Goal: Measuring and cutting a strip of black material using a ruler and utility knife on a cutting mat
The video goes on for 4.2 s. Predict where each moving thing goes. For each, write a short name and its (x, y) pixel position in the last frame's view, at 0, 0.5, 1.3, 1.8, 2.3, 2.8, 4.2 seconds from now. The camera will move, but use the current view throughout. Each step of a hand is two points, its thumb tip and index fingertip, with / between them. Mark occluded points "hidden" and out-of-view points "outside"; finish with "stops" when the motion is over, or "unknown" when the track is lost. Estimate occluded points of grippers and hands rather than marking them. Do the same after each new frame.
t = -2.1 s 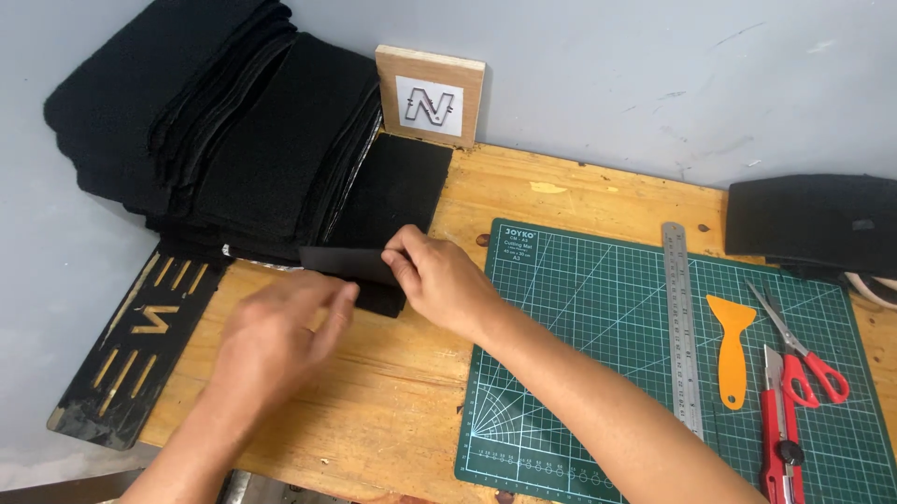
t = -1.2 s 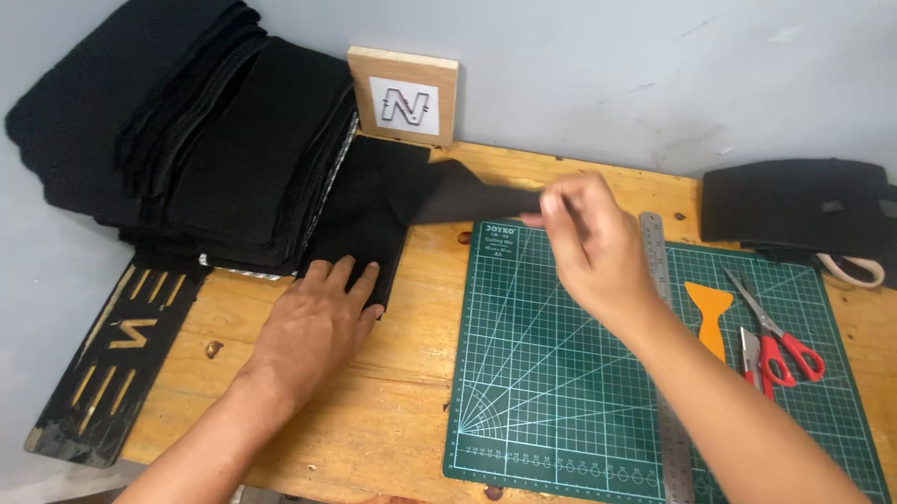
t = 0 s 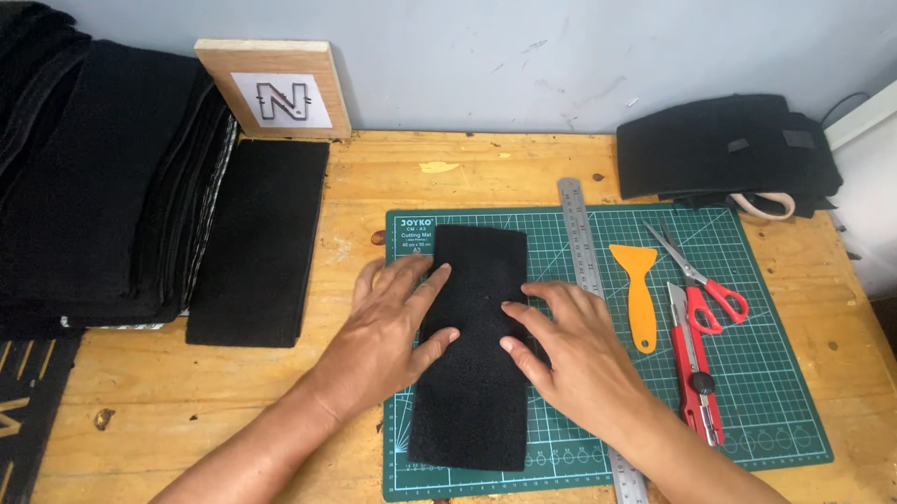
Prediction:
black rectangular fabric strip: (474, 343) (479, 345) (468, 324) (453, 299) (433, 273) (409, 258) (439, 321)
left hand: (456, 333)/(444, 266) (447, 309)/(429, 244) (426, 290)/(419, 248) (407, 275)/(399, 266) (386, 254)/(379, 242) (363, 241)/(353, 234) (409, 301)/(413, 260)
right hand: (506, 345)/(506, 307) (501, 345)/(516, 327) (509, 344)/(521, 297) (509, 348)/(523, 293) outside/(399, 489) (430, 400)/(430, 335) (457, 426)/(432, 395)

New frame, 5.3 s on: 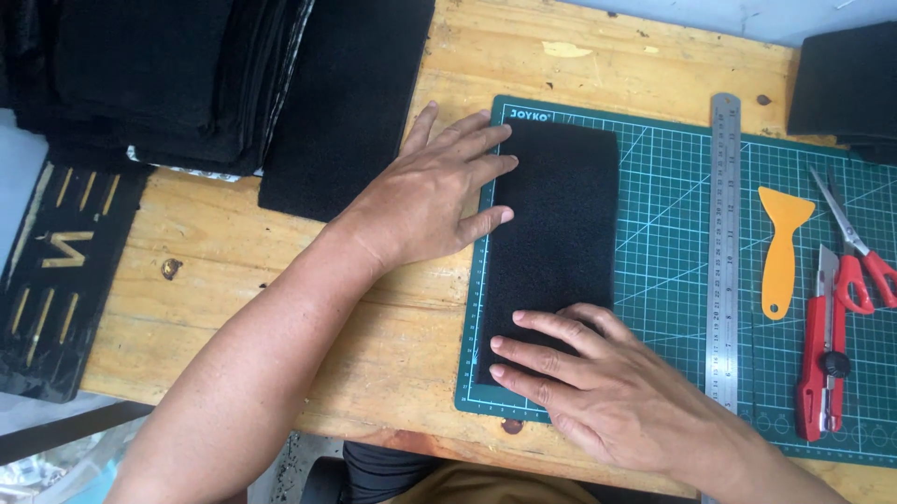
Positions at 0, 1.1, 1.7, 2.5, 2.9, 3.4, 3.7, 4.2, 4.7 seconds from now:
left hand: (509, 220)/(515, 162) (498, 231)/(509, 167) stops
right hand: (538, 407)/(492, 374) (536, 421)/(491, 392) (534, 424)/(490, 394) stops

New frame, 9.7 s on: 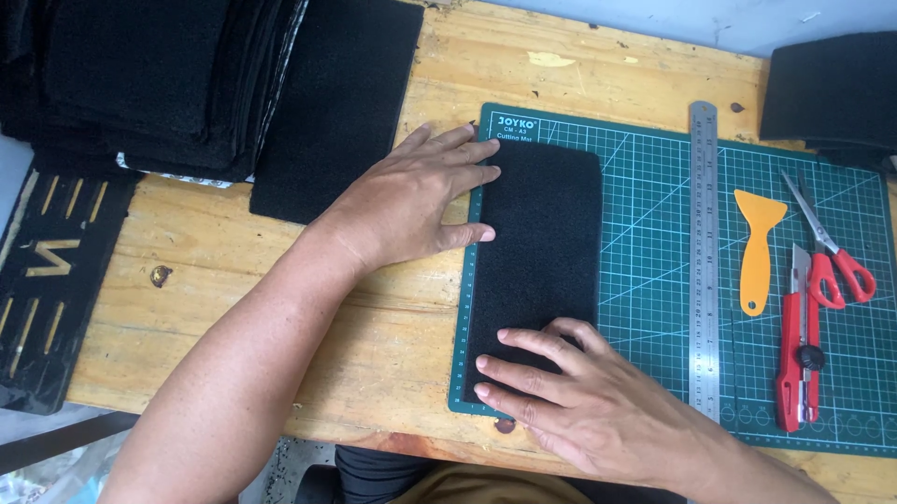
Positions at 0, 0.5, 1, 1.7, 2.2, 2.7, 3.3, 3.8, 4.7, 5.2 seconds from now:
left hand: (488, 238)/(500, 174) (488, 239)/(501, 174) (487, 239)/(500, 174) (488, 239)/(499, 175) (488, 239)/(500, 175) (488, 284)/(499, 173) stops

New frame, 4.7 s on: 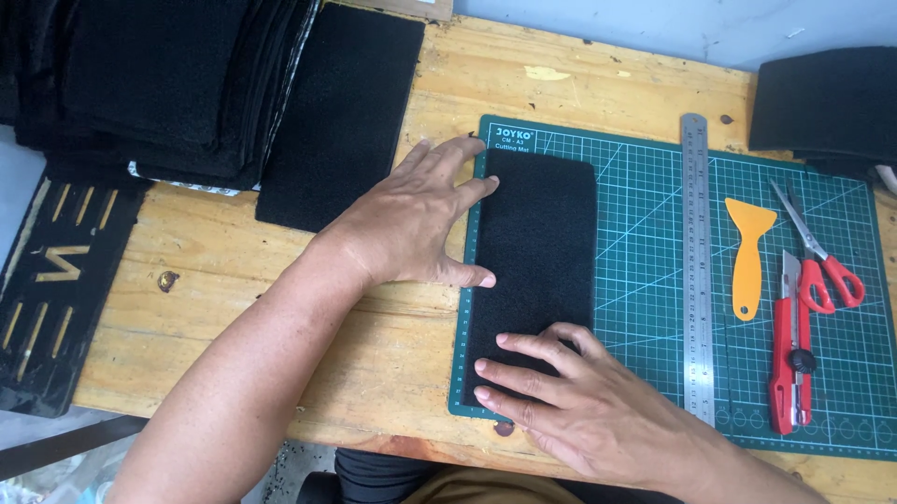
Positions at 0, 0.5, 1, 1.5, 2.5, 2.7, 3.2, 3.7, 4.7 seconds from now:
left hand: (487, 289)/(497, 181) (485, 291)/(496, 182) (486, 291)/(496, 184) (488, 313)/(499, 184) (487, 316)/(498, 185) (487, 313)/(499, 184) (485, 314)/(498, 183) (488, 313)/(500, 181) (531, 241)/(504, 184)
right hand: (520, 425)/(481, 396) (520, 425)/(481, 396) (520, 424)/(482, 396) (520, 425)/(481, 397) (561, 381)/(521, 351) (567, 379)/(536, 337) (569, 384)/(538, 342) (565, 390)/(535, 346) (537, 392)/(537, 340)

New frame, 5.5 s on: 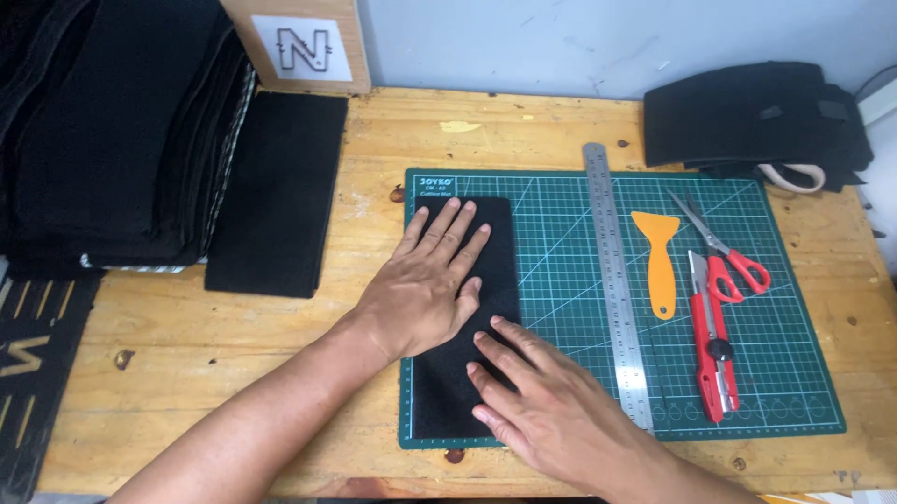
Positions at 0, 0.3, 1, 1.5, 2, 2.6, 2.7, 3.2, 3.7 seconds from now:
right hand: (475, 415)/(471, 368) (477, 424)/(430, 392) (466, 438)/(419, 409) (465, 437)/(418, 408) (465, 437)/(418, 409) (471, 439)/(415, 424) stops

